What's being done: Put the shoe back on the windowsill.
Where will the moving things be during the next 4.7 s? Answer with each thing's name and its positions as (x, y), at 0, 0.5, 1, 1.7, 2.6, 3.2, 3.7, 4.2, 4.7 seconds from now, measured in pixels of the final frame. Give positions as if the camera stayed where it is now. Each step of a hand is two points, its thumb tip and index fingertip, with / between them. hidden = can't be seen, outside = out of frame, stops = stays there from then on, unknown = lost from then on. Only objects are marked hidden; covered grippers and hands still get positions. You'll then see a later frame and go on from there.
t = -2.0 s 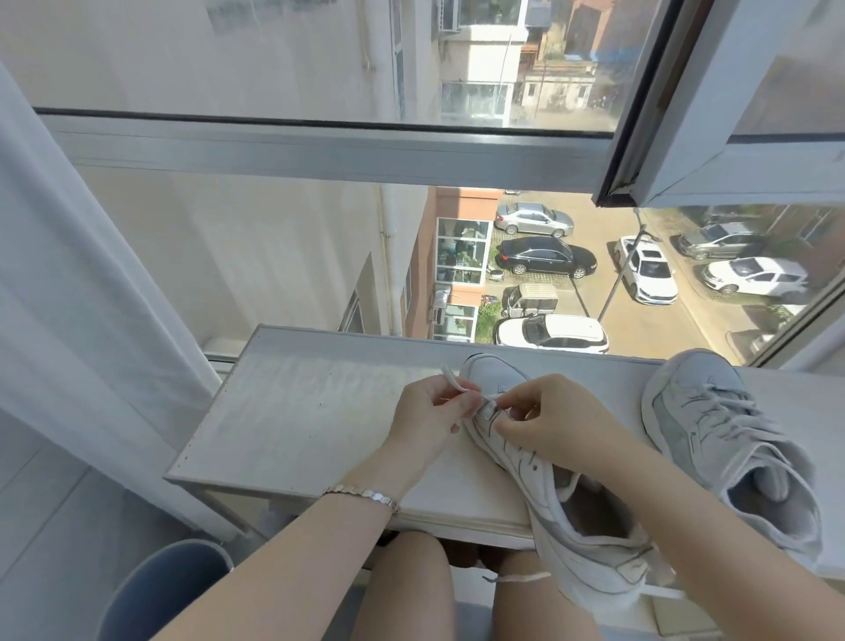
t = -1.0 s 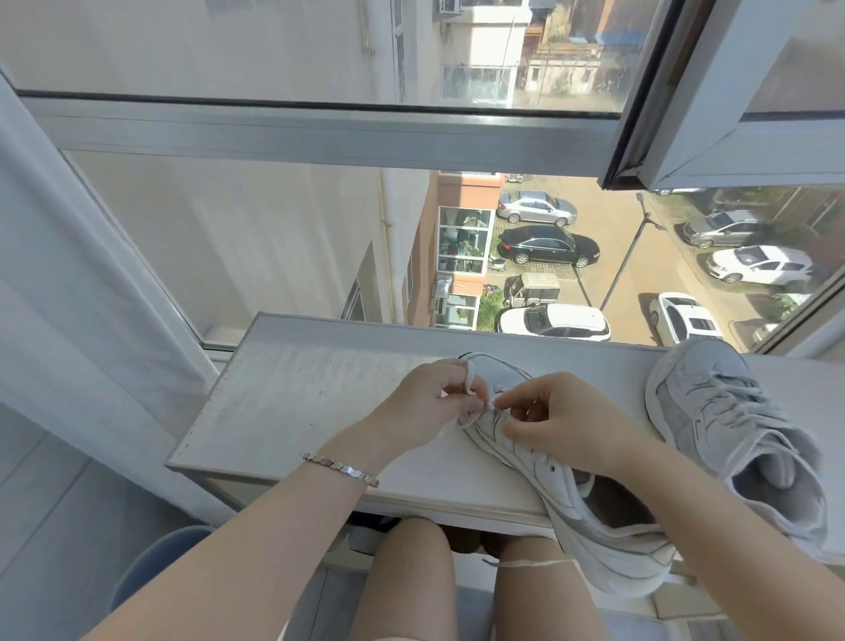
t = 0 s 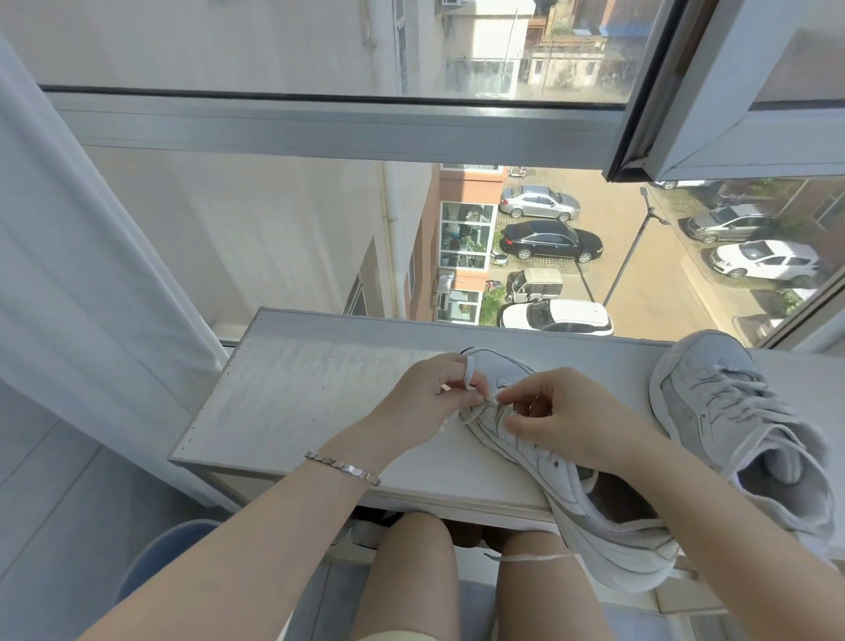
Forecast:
white sneaker: (564, 481) (564, 482) (564, 483) (557, 482) (566, 492) (561, 467) (551, 468) stops
white shoelace: (475, 390) (470, 395) (481, 392) (475, 399) (457, 383) (612, 385) (544, 422) (601, 406) (514, 387)
left hand: (475, 396)/(488, 396) (477, 406)/(489, 397) (486, 394)/(499, 385) (486, 404)/(494, 400) (585, 462)/(519, 388) (559, 450)/(519, 370) (543, 437)/(508, 366) (557, 451)/(487, 364) (554, 442)/(502, 366)
right hand: (504, 408)/(484, 398) (504, 410)/(482, 401) (501, 411)/(482, 406) (492, 403)/(498, 417) (514, 376)/(526, 397) (699, 274)/(679, 260) (509, 376)/(522, 392) (645, 344)/(598, 407) (505, 374)/(530, 406)

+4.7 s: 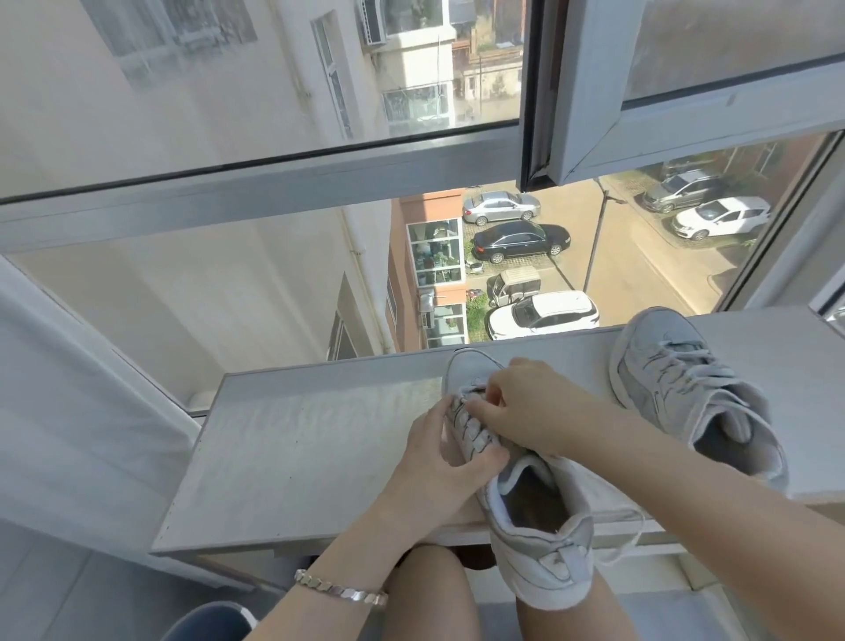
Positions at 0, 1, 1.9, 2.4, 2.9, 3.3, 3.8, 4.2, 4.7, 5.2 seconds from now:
white sneaker: (518, 473) (483, 473) (459, 466) (459, 466) (475, 490) (484, 501) (482, 497) stops
white shoelace: (473, 403) (476, 369) (503, 351) (476, 355) (478, 358) (466, 357) (479, 372) (478, 375) (474, 373) (480, 378)
left hand: (512, 452)/(461, 385) (438, 381)/(451, 399) (476, 331)/(459, 374) (383, 307)/(383, 342) (499, 407)/(478, 404) (523, 440)/(484, 406) (509, 447)/(482, 395) (507, 451)/(480, 392) stops
right hand: (462, 393)/(491, 419) (491, 343)/(503, 387) (519, 349)/(529, 399) (552, 348)/(531, 388) (486, 387)/(472, 374) (477, 373)/(472, 375) (469, 384)/(477, 378) (470, 388)/(473, 377) (462, 388)/(476, 391) (471, 386)/(469, 381)

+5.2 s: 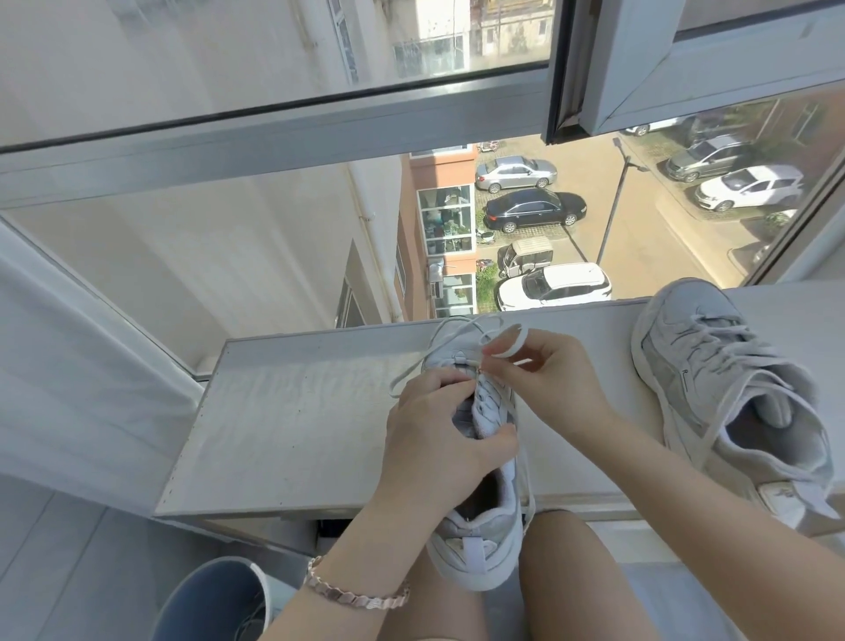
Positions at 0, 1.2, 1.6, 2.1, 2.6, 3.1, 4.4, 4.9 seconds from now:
white shoelace: (494, 352) (487, 349) (485, 357) (467, 376) (507, 388) (512, 404) (477, 385) (529, 405)
left hand: (518, 427)/(488, 365) (518, 433)/(494, 366) (523, 431)/(491, 363) (515, 426)/(495, 381) (516, 421)/(496, 370) (507, 410)/(481, 363) (511, 416)/(489, 382) (515, 418)/(495, 384)
right hand: (483, 359)/(482, 355) (488, 369)/(487, 365) (476, 366)/(483, 371) (488, 390)/(468, 381) (539, 362)/(543, 373) (519, 360)/(522, 360) (475, 383)/(486, 400) (544, 415)/(553, 445)

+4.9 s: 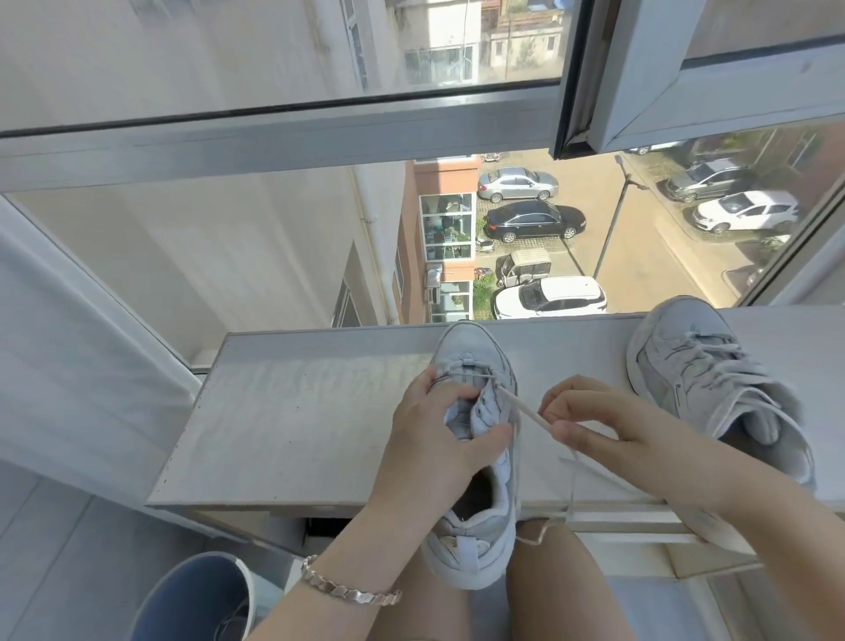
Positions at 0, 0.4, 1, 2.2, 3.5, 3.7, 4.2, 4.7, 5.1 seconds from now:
white sneaker: (485, 476) (486, 473) (468, 469) (443, 455) (485, 470) (484, 474) (481, 474) (475, 479) (476, 481)
white shoelace: (526, 410) (496, 391) (509, 347) (412, 365) (396, 405) (397, 399) (405, 394) (404, 391) (415, 384)
left hand: (511, 422)/(494, 388) (511, 419)/(442, 351) (487, 363)/(518, 374) (351, 353)/(347, 353) (423, 402)/(426, 404) (434, 395)/(433, 397) (441, 393)/(441, 394) (438, 406)/(449, 392) (440, 396)/(454, 382)
right hand: (540, 420)/(548, 449) (488, 389)/(502, 412) (506, 265)/(479, 268) (437, 366)/(442, 370) (461, 416)/(459, 404) (464, 423)/(456, 408) (463, 418)/(452, 400) (456, 424)/(437, 402) (458, 426)/(439, 401)

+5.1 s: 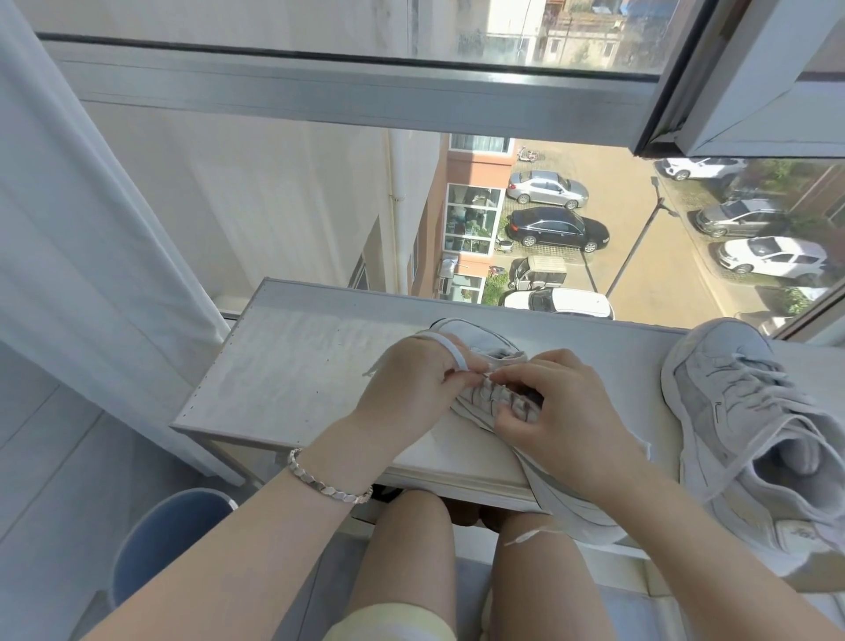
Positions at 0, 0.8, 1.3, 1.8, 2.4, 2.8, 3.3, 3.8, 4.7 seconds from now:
white sneaker: (520, 456) (525, 460) (517, 416) (513, 409) (514, 409) (537, 442) (536, 457) (528, 428) (519, 432)
white shoelace: (457, 357) (439, 366) (438, 372) (434, 376) (439, 381) (442, 375) (444, 396) (606, 361) (611, 340)
left hand: (480, 373)/(496, 361) (475, 381)/(483, 365) (475, 373)/(480, 362) (472, 370)/(482, 371) (472, 384)/(479, 364) (472, 382)/(466, 366) (562, 424)/(487, 356) (521, 426)/(482, 330) (493, 419)/(505, 333)
right hand: (498, 403)/(480, 377) (500, 404)/(481, 382) (500, 404)/(480, 383) (497, 406)/(474, 381) (492, 404)/(479, 380) (481, 368)/(495, 369) (472, 345)/(490, 359) (728, 261)/(720, 281) (747, 236)/(741, 289)

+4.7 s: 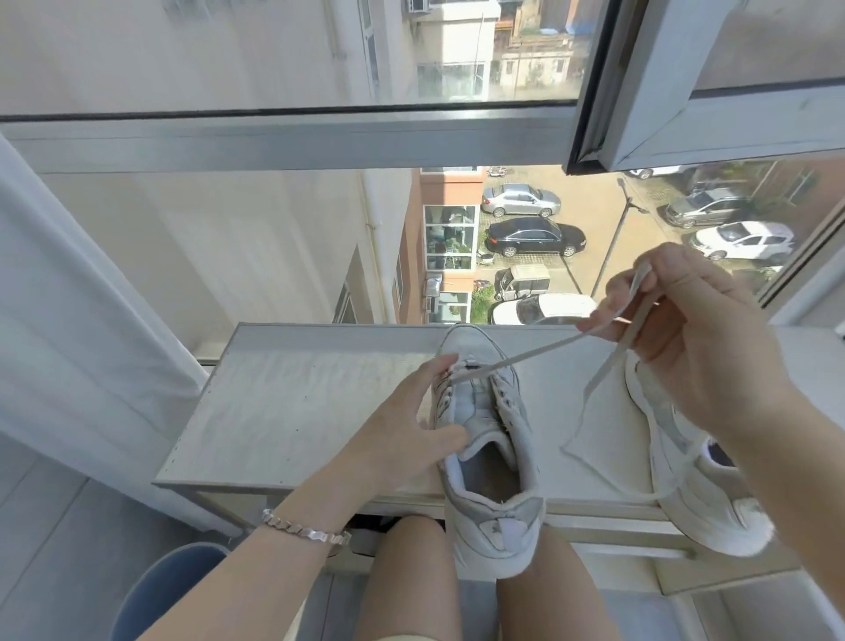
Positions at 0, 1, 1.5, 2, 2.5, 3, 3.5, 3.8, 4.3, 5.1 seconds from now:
white shoelace: (548, 348) (468, 330) (495, 357) (436, 372) (453, 371) (446, 370) (448, 374) (464, 377) (490, 384) (476, 378)
left hand: (463, 433)/(467, 349) (412, 295)/(402, 339) (505, 325)/(519, 312) (426, 346)/(441, 356) (446, 359)/(461, 361) (449, 358)/(462, 364) (458, 366)/(469, 373) (472, 376)/(473, 376) (487, 405)/(487, 389) (459, 399)/(466, 386)
right hand: (648, 243)/(644, 291) (537, 345)/(535, 383) (467, 374)/(482, 393) (496, 460)/(494, 425) (501, 410)/(486, 394) (493, 413)/(482, 397) (491, 415)/(477, 398) (491, 411)/(492, 399) (512, 423)/(490, 401) (475, 370)/(479, 387)

